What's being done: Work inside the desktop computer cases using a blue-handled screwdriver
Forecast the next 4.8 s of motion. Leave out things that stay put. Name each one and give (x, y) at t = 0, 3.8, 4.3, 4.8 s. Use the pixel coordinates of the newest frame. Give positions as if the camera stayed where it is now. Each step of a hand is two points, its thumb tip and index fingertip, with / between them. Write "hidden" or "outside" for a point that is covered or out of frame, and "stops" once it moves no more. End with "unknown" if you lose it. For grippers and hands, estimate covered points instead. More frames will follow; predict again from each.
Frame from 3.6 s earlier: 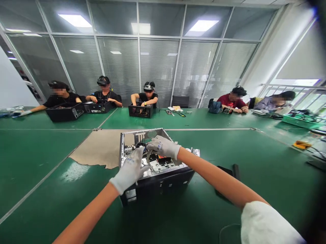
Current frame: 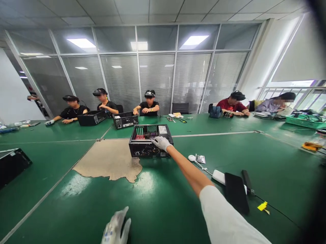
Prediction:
black computer case with red motherboard: (151, 141) (29, 142) stops
black computer case with blue fan: (125, 121) (141, 138) (150, 179) (149, 182)
right hand: (152, 142)/(154, 142) (144, 145)/(148, 141) (156, 182)/(155, 183) (155, 185)/(156, 184)

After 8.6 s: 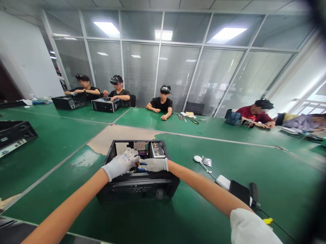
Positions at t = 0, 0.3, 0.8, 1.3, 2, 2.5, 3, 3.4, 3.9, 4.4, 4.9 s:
black computer case with black fan: (139, 171) (139, 170) (103, 151) (75, 101) stops
left hand: (135, 164)/(137, 163) (134, 163)/(135, 165) (113, 166)/(118, 159) (132, 166)/(132, 156) (130, 163)/(131, 157) (136, 169)/(137, 166) unknown
right hand: (140, 169)/(139, 168) (155, 158)/(151, 154) unknown

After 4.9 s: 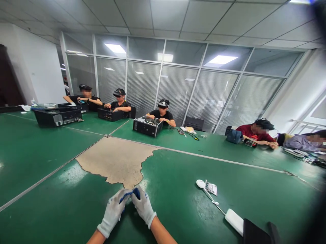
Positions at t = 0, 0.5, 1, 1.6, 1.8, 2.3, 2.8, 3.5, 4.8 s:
black computer case with silver interior: (148, 126) (148, 126) (148, 126) (148, 126) (138, 146) (138, 169) (141, 194) (138, 201) (44, 143)
left hand: (129, 196)/(132, 193) (128, 194)/(130, 194) (129, 196)/(130, 194) (126, 191)/(128, 184) (128, 192)/(130, 183) (126, 182)/(132, 171) (135, 182)/(137, 168) (143, 196)/(144, 178) (93, 230)/(100, 211)
right hand: (132, 195)/(134, 196) (132, 196)/(132, 198) (131, 197)/(132, 198) (137, 172)/(137, 168) (140, 151)/(146, 149) (151, 180)/(155, 179) (151, 169)/(148, 167) (162, 189)/(164, 190) (117, 199)/(117, 199)

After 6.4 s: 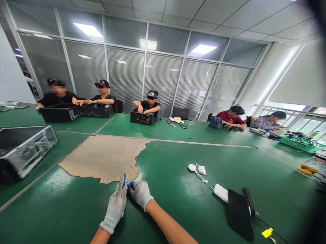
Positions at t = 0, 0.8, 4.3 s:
black computer case with red motherboard: (142, 117) (145, 138) outside
black computer case with blue fan: (97, 110) (97, 110) (144, 138)
left hand: (121, 194)/(127, 184) (131, 194)/(133, 184) outside
right hand: (130, 186)/(131, 188) (142, 146)/(146, 136) (142, 144)/(148, 142)

